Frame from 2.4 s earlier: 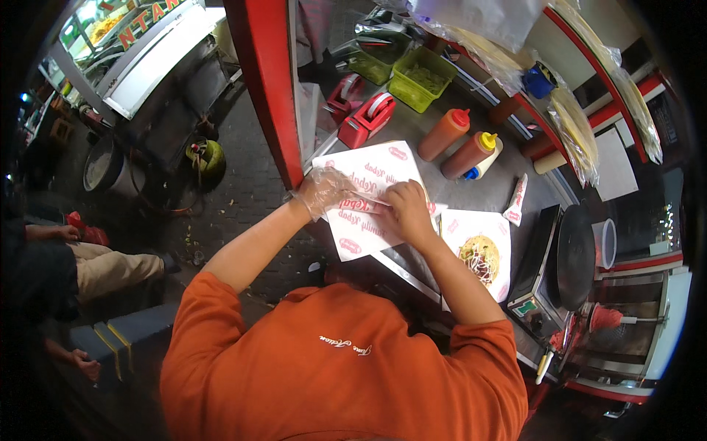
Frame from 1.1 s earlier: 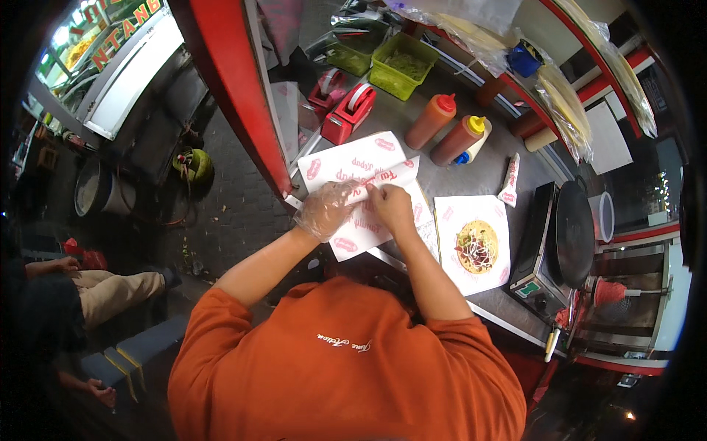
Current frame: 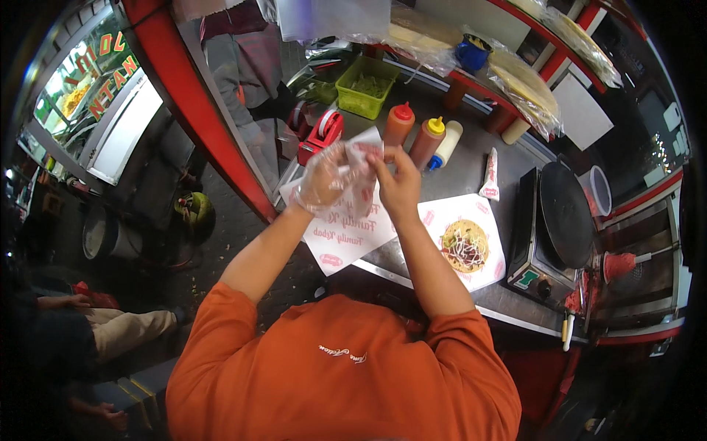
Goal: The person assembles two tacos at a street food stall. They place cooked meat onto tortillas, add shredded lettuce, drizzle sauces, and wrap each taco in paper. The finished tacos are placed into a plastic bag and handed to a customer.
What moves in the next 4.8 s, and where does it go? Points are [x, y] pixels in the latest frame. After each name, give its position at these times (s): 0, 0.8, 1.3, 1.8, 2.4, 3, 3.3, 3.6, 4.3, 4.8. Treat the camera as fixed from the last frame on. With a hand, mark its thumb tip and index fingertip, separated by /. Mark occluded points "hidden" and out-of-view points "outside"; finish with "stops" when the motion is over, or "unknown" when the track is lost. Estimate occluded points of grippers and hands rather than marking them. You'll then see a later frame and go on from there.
paper-wrapped taco roll: [362, 168] [337, 224] [360, 207] [364, 200] [367, 191] [362, 196] stops
filled tortilla taco: [464, 246] [464, 246] [464, 246] [464, 246] [464, 246] [454, 244] [459, 244] [465, 242] [467, 248] [460, 267]
printed wrapping paper sheet: [461, 239] [461, 239] [461, 239] [461, 239] [461, 239] [448, 245] [445, 242] [448, 240] [465, 222] [450, 280]
left hand: [365, 173]/[361, 160] [346, 233]/[344, 228] [349, 224]/[343, 227] [353, 215]/[334, 224] [386, 198]/[385, 191] [433, 242]/[432, 236] [441, 244]/[444, 239] [441, 250]/[440, 241] [454, 254]/[459, 238] [439, 276]/[452, 264]
right hand: [368, 165]/[373, 158] [312, 138]/[312, 141] [360, 205]/[363, 203] [364, 214]/[369, 210] [440, 217]/[445, 208] [467, 208]/[475, 200] [468, 203]/[475, 197] [467, 200]/[471, 196] [476, 222]/[486, 219] [447, 290]/[451, 276]

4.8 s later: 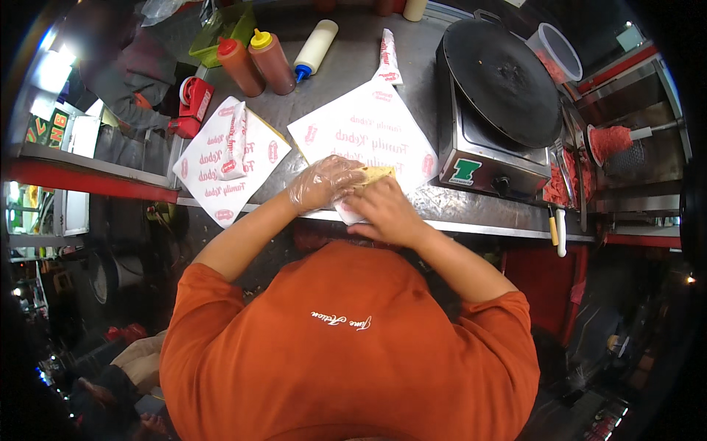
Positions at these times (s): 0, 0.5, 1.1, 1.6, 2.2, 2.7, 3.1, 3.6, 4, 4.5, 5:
filled tortilla taco: [370, 176] [361, 180] [366, 159] [344, 155] [341, 182] [352, 158] [352, 145] [359, 144] [370, 148] [346, 167] [377, 121]
printed wrapping paper sheet: [356, 196] [354, 193] [366, 159] [345, 156] [342, 182] [351, 157] [351, 145] [356, 145] [367, 149] [345, 166] [377, 121]
left hand: [352, 194]/[362, 176] [347, 199]/[356, 182] [361, 162]/[358, 150] [331, 170]/[323, 159] [333, 196]/[336, 175] [339, 165]/[340, 149] [342, 143]/[342, 130] [352, 156]/[350, 142] [337, 160]/[338, 141] [345, 168]/[350, 154] [346, 177]/[348, 157]
right hand: [358, 209]/[355, 191] [367, 199]/[369, 197] [374, 164]/[373, 156] [375, 167]/[370, 157] [357, 195]/[355, 177] [368, 151]/[371, 139] [369, 146]/[369, 136] [328, 126]/[321, 114] [184, 116]/[187, 119] [319, 124]/[323, 135] [356, 155]/[354, 153]

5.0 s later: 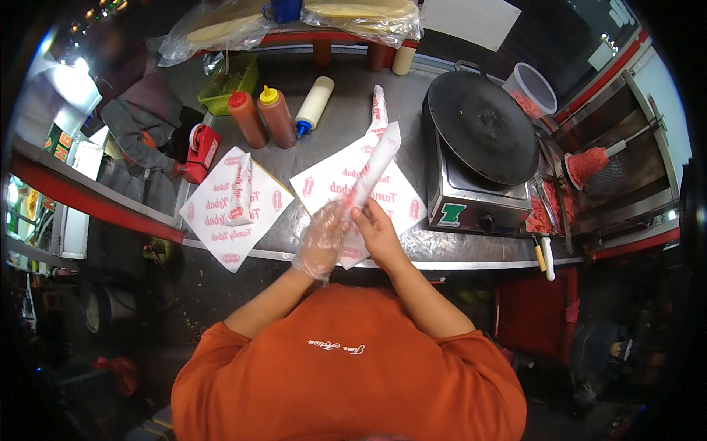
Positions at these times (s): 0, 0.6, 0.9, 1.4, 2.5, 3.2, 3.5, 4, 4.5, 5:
filled tortilla taco: [371, 174] [365, 165] [364, 184] [383, 181] [362, 187] [363, 194] stops
printed wrapping paper sheet: [371, 174] [365, 165] [364, 184] [383, 181] [362, 187] [363, 194] stops
left hand: [345, 225]/[346, 207] [369, 166]/[361, 149] [352, 202]/[349, 201] [363, 213]/[364, 206] [349, 201]/[339, 203] [241, 338]/[269, 314] [154, 374]/[161, 346] [101, 265]/[109, 251] [29, 155]/[28, 139] [167, 263]/[162, 260]
right hand: [353, 206]/[351, 203] [374, 159]/[376, 158] [367, 211]/[375, 208] [198, 162]/[203, 162] [373, 153]/[381, 135] [274, 322]/[285, 301] [226, 44]/[222, 51] [68, 135]/[62, 129] [58, 67]/[65, 65] [197, 258]/[187, 239]

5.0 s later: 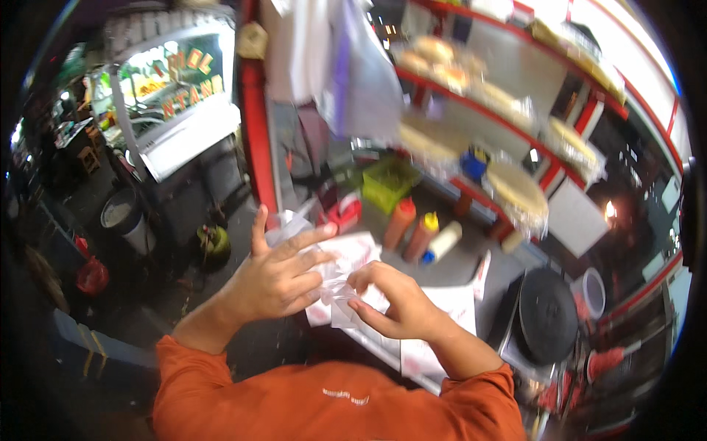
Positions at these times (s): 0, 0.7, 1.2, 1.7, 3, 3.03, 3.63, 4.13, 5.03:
paper-wrapped taco roll: [358, 271] [358, 271] [358, 271] [358, 271] [358, 271] [358, 271] [358, 271] [358, 271] [435, 310]
filled tortilla taco: [435, 327] [435, 327] [435, 327] [454, 337] [443, 335] [443, 318] [440, 303] [428, 293] [433, 289]
paper-wrapped taco roll: [482, 276] [482, 276] [482, 276] [482, 276] [482, 276] [482, 276] [479, 277] [434, 295] [438, 290]
printed wrapping paper sheet: [435, 327] [435, 327] [435, 327] [453, 337] [439, 336] [440, 318] [436, 303] [426, 294] [429, 290]
translucent plastic bag: [329, 265] [396, 329] [376, 328] [436, 269] [443, 310] [447, 310] [439, 297] [430, 292] [434, 291]
left hand: [313, 286]/[315, 282] [367, 342]/[358, 327] [347, 315]/[350, 310] [434, 288]/[428, 264] [438, 340]/[439, 333] [436, 336]/[436, 330] [413, 319]/[413, 300] [416, 316]/[417, 300] [421, 320]/[425, 295]
right hand: [353, 303]/[357, 286] [425, 322]/[439, 318] [426, 351]/[428, 344] [445, 349]/[458, 325] [440, 341]/[456, 338] [440, 340]/[455, 336] [476, 289]/[485, 274] [424, 311]/[435, 303] [423, 330]/[437, 313]

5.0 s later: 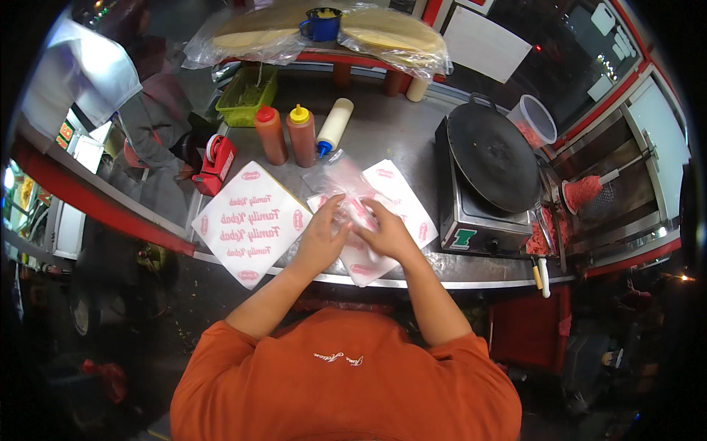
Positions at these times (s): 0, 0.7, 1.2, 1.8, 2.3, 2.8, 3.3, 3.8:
paper-wrapped taco roll: [356, 209] [365, 200] [218, 292] [113, 281] [124, 241] [128, 221] [138, 202] [124, 170]
filled tortilla taco: [344, 185] [363, 206] [227, 293] [115, 284] [128, 244] [130, 223] [138, 205] [124, 173]
paper-wrapped taco roll: [350, 182] [369, 205] [229, 296] [116, 283] [129, 241] [131, 220] [141, 202] [127, 170]
translucent plastic bag: [342, 190] [358, 197] [224, 283] [113, 281] [128, 238] [128, 217] [136, 199] [123, 169]
left hand: [349, 224]/[339, 195] [321, 189]/[317, 188] [170, 277]/[187, 273] [141, 295]/[147, 278] [149, 259]/[157, 249] [154, 235]/[160, 229] [141, 234]/[150, 219] [242, 266]/[230, 251]
right hand: [360, 231]/[366, 204] [375, 180]/[372, 188] [212, 267]/[201, 238] [101, 270]/[90, 257] [97, 214]/[94, 203] [95, 202]/[91, 189] [184, 324]/[171, 307] [283, 192]/[303, 164]

